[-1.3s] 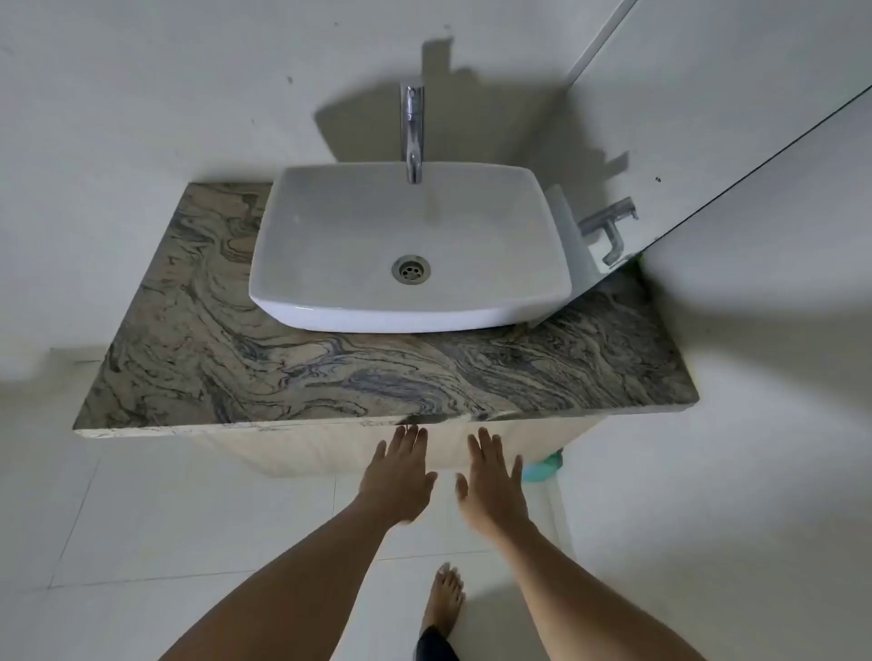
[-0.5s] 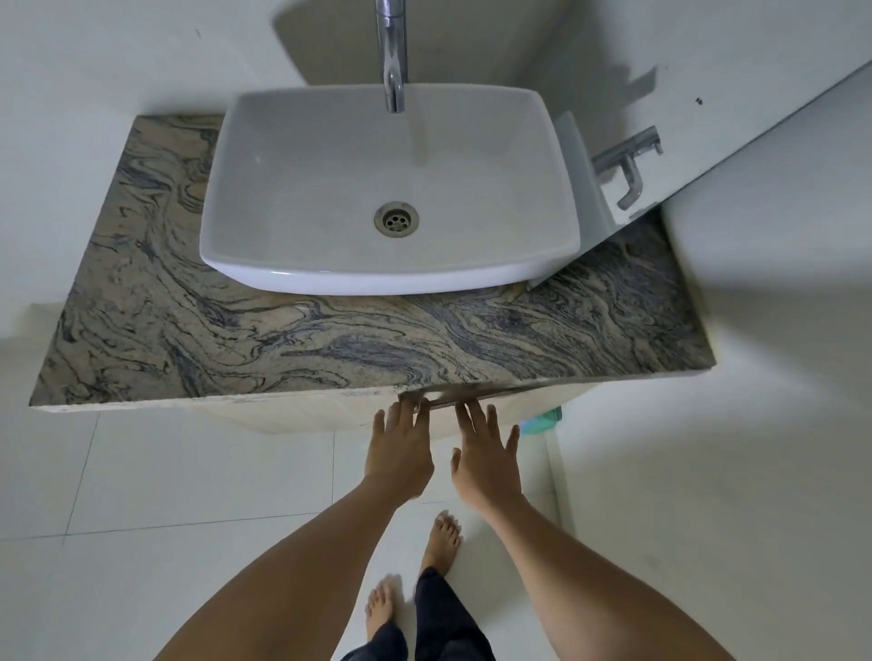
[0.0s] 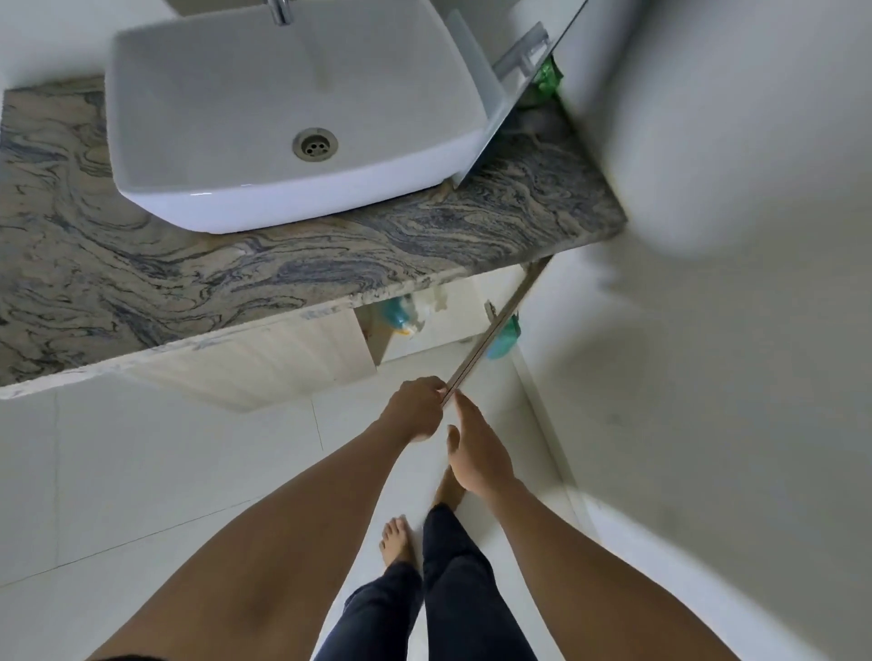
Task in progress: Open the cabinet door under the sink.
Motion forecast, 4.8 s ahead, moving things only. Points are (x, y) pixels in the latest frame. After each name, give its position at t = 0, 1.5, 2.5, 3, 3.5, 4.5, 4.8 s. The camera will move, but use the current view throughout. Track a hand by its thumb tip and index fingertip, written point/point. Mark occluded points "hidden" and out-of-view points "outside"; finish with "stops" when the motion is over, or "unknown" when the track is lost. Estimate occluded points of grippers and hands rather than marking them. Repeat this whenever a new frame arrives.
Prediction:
light wood cabinet door: (493, 331) (594, 358) (543, 362) stops
light wood cabinet door: (259, 365) (259, 365) (260, 372) (284, 369) (270, 411) (203, 443) (208, 442)
left hand: (427, 402)/(442, 386) (585, 439)/(567, 403) (323, 354)/(296, 321) (309, 387)/(314, 337) (299, 451)/(296, 433) (87, 660)/(50, 634) (117, 653)/(45, 641)
right hand: (449, 422)/(456, 387) (660, 437)/(648, 415) (353, 346)/(347, 307) (355, 362)/(344, 341) (329, 436)/(336, 452) (109, 578)/(81, 556) (106, 575)/(75, 547)

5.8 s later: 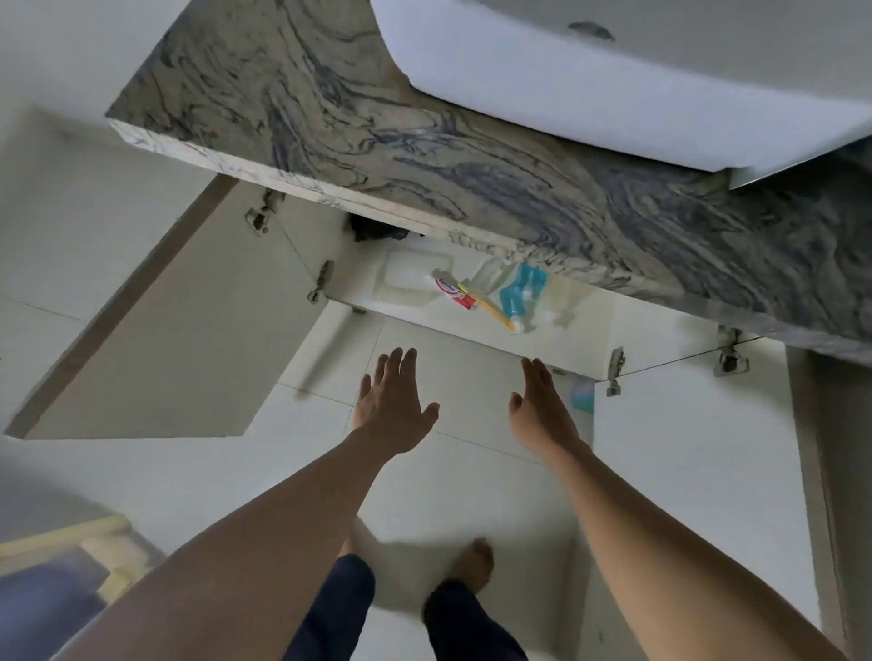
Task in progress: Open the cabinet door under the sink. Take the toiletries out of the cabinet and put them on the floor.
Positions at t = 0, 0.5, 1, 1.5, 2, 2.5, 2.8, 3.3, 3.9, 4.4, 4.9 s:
red and white toothpaste tube: (454, 290) (454, 290) (445, 289) (442, 329) (440, 369) (436, 400) (436, 413) stops
yellow toothbrush: (489, 308) (489, 308) (479, 306) (469, 319) (459, 371) (461, 422) stops
clear plastic container: (411, 277) (411, 277) (411, 277) (411, 277) (411, 277) (411, 277) (411, 277) (408, 283) (405, 314) (445, 368) (453, 364)
left hand: (436, 398)/(408, 344) (466, 343)/(457, 317) (459, 302)/(458, 285) (447, 315)/(457, 292) (434, 382)/(428, 359) (433, 414)/(433, 404) (440, 386)/(432, 380) (385, 302)/(372, 286) (367, 323)/(370, 324) (411, 370)/(416, 381) (421, 365)/(416, 357)
right hand: (518, 389)/(530, 354) (502, 340)/(508, 325) (493, 312)/(490, 312) (486, 320)/(483, 316) (464, 384)/(465, 377) (465, 413)/(466, 407) (468, 398)/(468, 394) (428, 319)/(429, 308) (433, 340)/(439, 323) (458, 389)/(461, 383) (464, 380)/(478, 368)

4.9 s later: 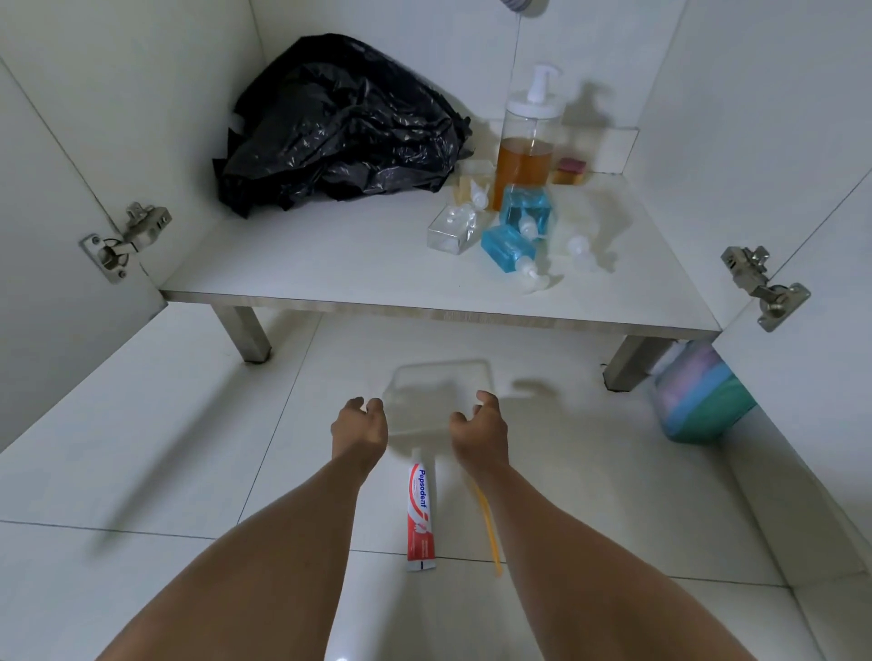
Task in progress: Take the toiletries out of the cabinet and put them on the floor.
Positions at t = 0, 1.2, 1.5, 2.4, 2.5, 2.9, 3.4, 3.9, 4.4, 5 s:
small clear pump bottle: (455, 226) (462, 222) (462, 216) (467, 293) (474, 318) (505, 418) (544, 418) stops
slim blue pump bottle: (510, 249) (508, 248) (505, 245) (519, 289) (525, 317) (540, 432) (577, 423) (596, 427) stops
left hand: (369, 402)/(360, 399) (464, 235)/(441, 213) (473, 232)/(437, 215) (503, 280)/(455, 263) (503, 309)/(470, 282) (528, 423)/(507, 374) (547, 440)/(541, 392) (546, 441)/(541, 386) (522, 363)/(513, 341) (483, 239)/(476, 223)
right hand: (462, 416)/(482, 394) (518, 257)/(541, 246) (496, 257)/(524, 244) (517, 288)/(531, 262) (528, 313)/(535, 288) (547, 415)/(547, 400) (581, 410)/(585, 394) (594, 409)/(598, 391) (580, 348)/(587, 335) (525, 245)/(531, 218)

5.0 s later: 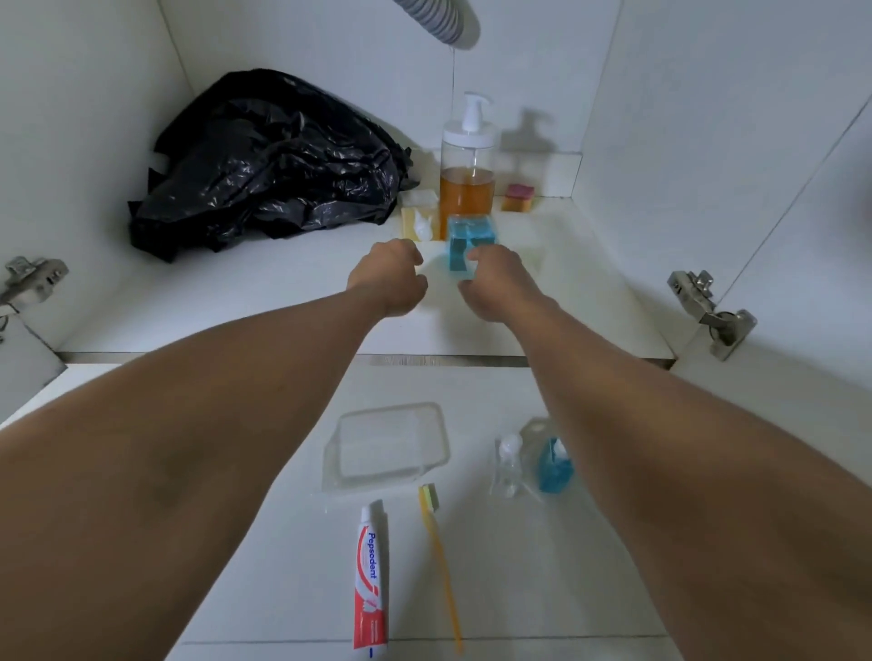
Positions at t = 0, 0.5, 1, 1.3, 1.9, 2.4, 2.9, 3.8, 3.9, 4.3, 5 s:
square yellow pump bottle: (420, 218) (418, 211) (425, 254) (412, 268) (424, 377) (459, 533) (491, 537) stops
square blue pump bottle: (470, 241) (471, 241) (464, 261) (456, 281) (510, 390) (533, 522) (560, 537) stops
left hand: (423, 274)/(416, 257) (421, 243)/(422, 204) (413, 264)/(417, 246) (394, 249)/(399, 231) (439, 336)/(453, 307) (477, 516)/(477, 493) (510, 528)/(507, 499) (503, 395)/(494, 397) (497, 367)/(488, 368) (477, 292)/(468, 282) (496, 279)/(486, 214)
right hand: (466, 279)/(472, 250) (454, 278)/(465, 246) (467, 275)/(472, 263) (476, 254)/(479, 245) (498, 353)/(517, 333) (523, 506)/(541, 484) (563, 529)/(571, 501) (529, 401)/(545, 382) (525, 368)/(543, 347) (531, 277)/(549, 264) (555, 233)/(558, 255)

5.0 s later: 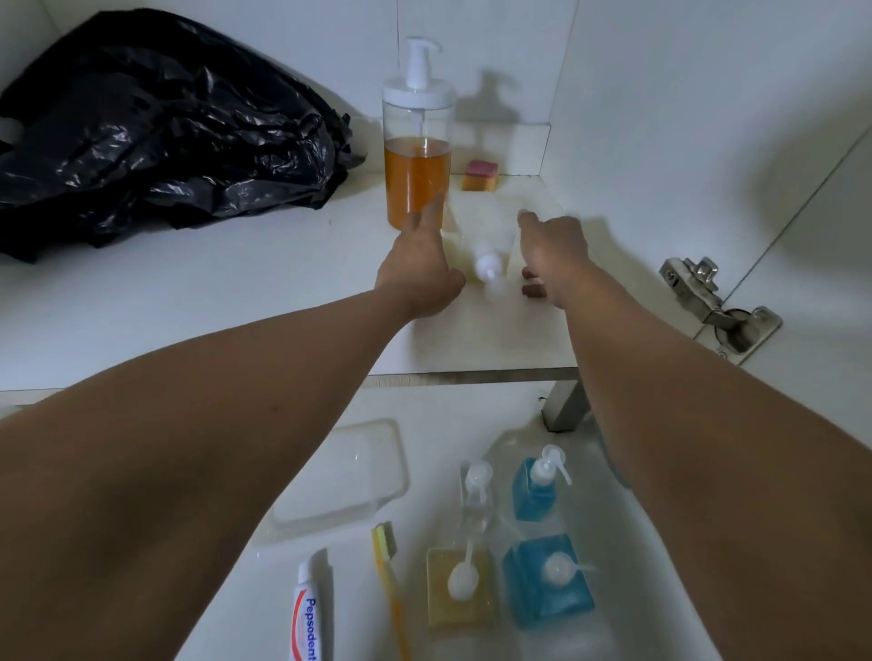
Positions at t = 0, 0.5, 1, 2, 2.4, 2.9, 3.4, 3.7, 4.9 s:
white pump bottle: (484, 238) (484, 238) (480, 218) (477, 237) (477, 230) (478, 239) (458, 255) (462, 283) (642, 533)
pink and yellow sponge: (480, 174) (480, 174) (476, 172) (505, 189) (502, 190) (533, 187) (526, 240) (545, 272) hidden
left hand: (455, 272)/(441, 192) (464, 265)/(481, 218) (458, 261)/(477, 209) (489, 249)/(471, 223) (487, 249)/(470, 217) (504, 265)/(469, 218) (456, 292)/(441, 251) (443, 226)/(446, 204) (714, 479)/(724, 438)
right hand: (525, 215)/(528, 241) (512, 208)/(509, 203) (489, 186)/(483, 168) (500, 209)/(508, 187) (509, 199)/(515, 183) (545, 201)/(552, 177) (534, 261)/(542, 232) (513, 271)/(562, 277) (665, 483)/(684, 516)

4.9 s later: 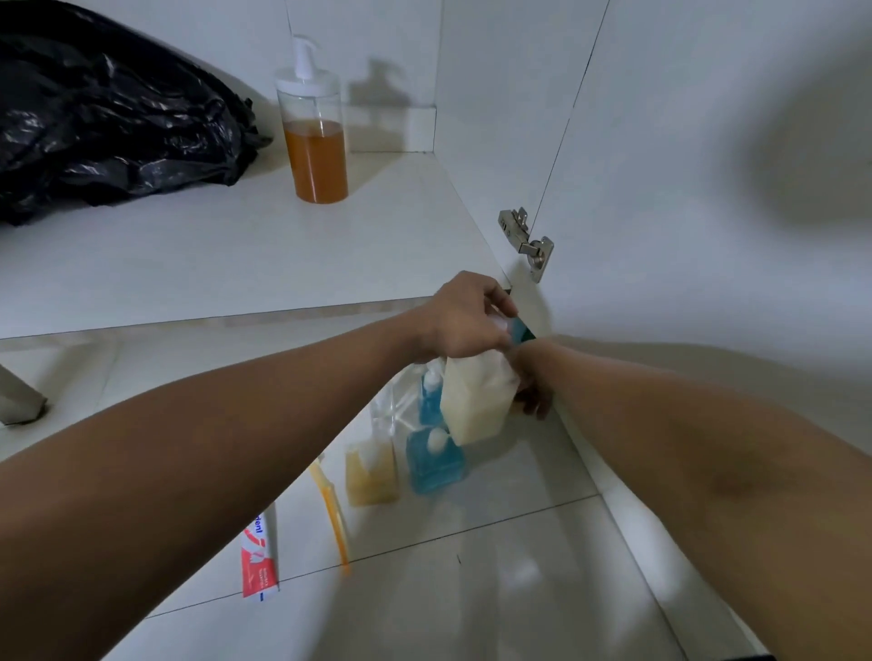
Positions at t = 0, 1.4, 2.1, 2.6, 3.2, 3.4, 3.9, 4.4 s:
white pump bottle: (477, 393) (470, 410) (471, 403) stops
tall orange soap dispenser: (315, 136) (315, 136) (315, 136) (315, 136) (312, 140) (317, 146) (312, 198) (294, 330)
left hand: (506, 344)/(512, 319) (495, 353)/(488, 336) (340, 260)/(323, 243) (305, 212)/(281, 195) (311, 203)/(281, 159) (307, 207)/(272, 156) (287, 237)/(278, 199) (270, 350)/(276, 283)
right hand: (507, 370)/(513, 386) (498, 411)/(505, 393) (423, 291)/(433, 277) (327, 202)/(337, 197) (293, 175)/(343, 136) (304, 170)/(349, 146) (284, 207)/(346, 179) (283, 362)/(284, 285)

